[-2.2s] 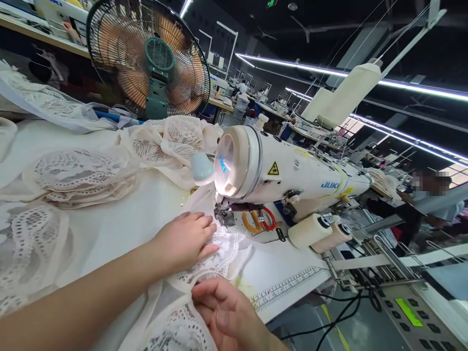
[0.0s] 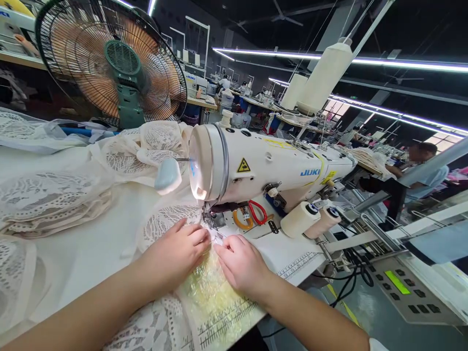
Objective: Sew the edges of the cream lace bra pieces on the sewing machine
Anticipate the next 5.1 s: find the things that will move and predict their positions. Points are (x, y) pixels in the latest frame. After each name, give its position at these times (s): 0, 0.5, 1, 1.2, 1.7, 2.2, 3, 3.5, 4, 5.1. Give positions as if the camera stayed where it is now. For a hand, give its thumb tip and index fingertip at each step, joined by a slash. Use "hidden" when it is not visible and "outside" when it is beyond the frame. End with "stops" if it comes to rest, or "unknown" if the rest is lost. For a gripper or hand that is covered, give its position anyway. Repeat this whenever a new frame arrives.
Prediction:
cream lace bra piece: (165, 268) (165, 266) (165, 266) (154, 269) (164, 250) (174, 254) (179, 254) (180, 252) (180, 251) (180, 232)
left hand: (203, 249)/(209, 250) (199, 240)/(202, 232) (194, 236)/(193, 242) (173, 299)/(177, 300) (177, 227)/(176, 235) (178, 246)/(197, 231) (193, 243)/(204, 235) (203, 241)/(203, 241) (205, 243)/(204, 237) (179, 258)/(177, 224)
right hand: (221, 256)/(214, 253) (222, 256)/(215, 253) (224, 257)/(216, 255) (229, 261)/(217, 257) (196, 284)/(196, 294) (219, 262)/(210, 254) (219, 267)/(211, 249) (221, 262)/(212, 251) stops

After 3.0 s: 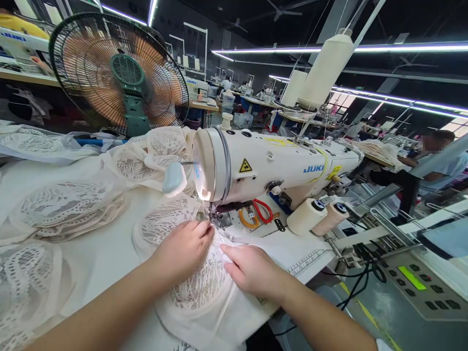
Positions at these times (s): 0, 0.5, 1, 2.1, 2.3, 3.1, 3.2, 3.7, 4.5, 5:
cream lace bra piece: (189, 253) (189, 252) (190, 250) (188, 232) (190, 229) (188, 216) (188, 216) (189, 210) (183, 202) (181, 197)
left hand: (201, 243)/(211, 235) (210, 241)/(211, 241) (213, 243)/(211, 237) (189, 257)/(186, 224) (189, 256)/(186, 222) (185, 226)/(176, 200) (186, 226)/(175, 200) (221, 262)/(225, 247) (216, 275)/(225, 261) (208, 251)/(218, 251)
right hand: (227, 265)/(219, 248) (229, 260)/(220, 249) (228, 257)/(221, 249) (229, 259)/(219, 247) (227, 256)/(218, 245) (226, 255)/(219, 241) (228, 256)/(221, 243) (250, 282)/(246, 285) (237, 267)/(230, 260) (228, 259)/(221, 242)

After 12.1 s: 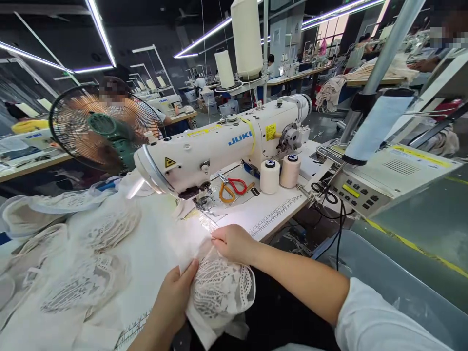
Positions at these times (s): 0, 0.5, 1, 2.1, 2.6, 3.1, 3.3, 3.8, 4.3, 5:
cream lace bra piece: (216, 283) (224, 280) (221, 277) (233, 272) (232, 269) (218, 264) (203, 262) (191, 259) (185, 255) (183, 251)
left hand: (207, 257)/(206, 263) (207, 257)/(216, 253) (180, 245)/(181, 261) (202, 227)/(200, 215) (201, 227)/(199, 214) (196, 227)/(200, 230) (196, 228)/(203, 238) (196, 229)/(205, 233) (201, 229)/(204, 222) (200, 226)/(197, 217)
right hand: (211, 243)/(217, 252) (257, 309)/(235, 312) (229, 289)/(216, 277) unknown

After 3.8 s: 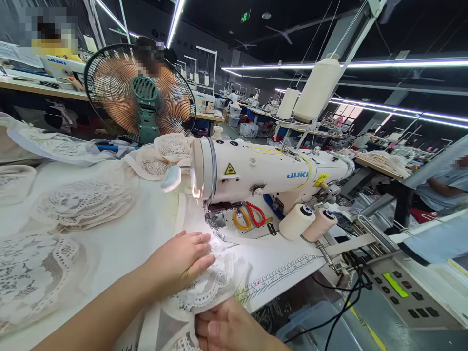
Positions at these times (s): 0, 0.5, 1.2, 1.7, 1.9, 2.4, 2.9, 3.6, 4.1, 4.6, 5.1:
cream lace bra piece: (197, 297) (190, 286) (185, 277) (184, 285) (181, 284) (179, 282) (176, 272) (175, 269) (172, 262) (166, 262) (172, 267)
left hand: (212, 253)/(212, 258) (213, 252)/(212, 242) (209, 246)/(205, 231) (198, 259)/(204, 235) (195, 257)/(204, 238) (198, 266)/(195, 278) (189, 249)/(203, 249) (189, 244)/(207, 242) (182, 234)/(200, 224) (198, 239)/(205, 240) (192, 225)/(186, 232)
right hand: (207, 338)/(180, 299) (195, 311)/(170, 293) (179, 299)/(171, 284) (235, 247)/(222, 230) (232, 242)/(224, 244) (220, 255)/(223, 260) (216, 243)/(219, 250) (216, 242)/(215, 244) (219, 246)/(215, 247) (212, 283)/(208, 283) (205, 284)/(204, 251)

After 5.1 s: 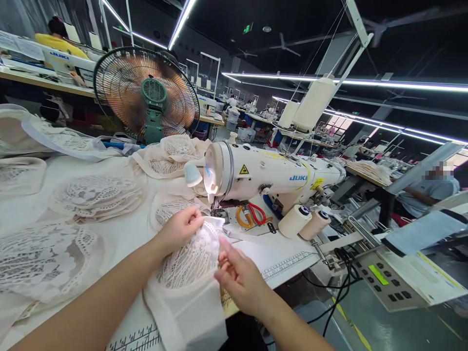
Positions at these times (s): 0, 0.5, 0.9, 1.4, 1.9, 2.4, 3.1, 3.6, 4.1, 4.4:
cream lace bra piece: (186, 255) (192, 252) (196, 249) (196, 250) (196, 249) (192, 246) (192, 234) (193, 222) (194, 213) (193, 214)
left hand: (204, 219)/(197, 225) (192, 236)/(200, 238) (199, 238)/(204, 232) (204, 232)/(205, 229) (204, 229)/(206, 226) (191, 227)/(202, 223) (192, 262)/(190, 228) (185, 238)/(185, 208) (184, 225)/(183, 201) (183, 223)/(181, 200)
right hand: (217, 271)/(214, 243) (222, 258)/(213, 252) (227, 251)/(216, 245) (228, 247)/(217, 244) (229, 246)/(223, 253) (223, 245)/(219, 251) (227, 246)/(221, 249) (221, 240)/(214, 230) (222, 245)/(218, 241) (226, 254)/(222, 254)

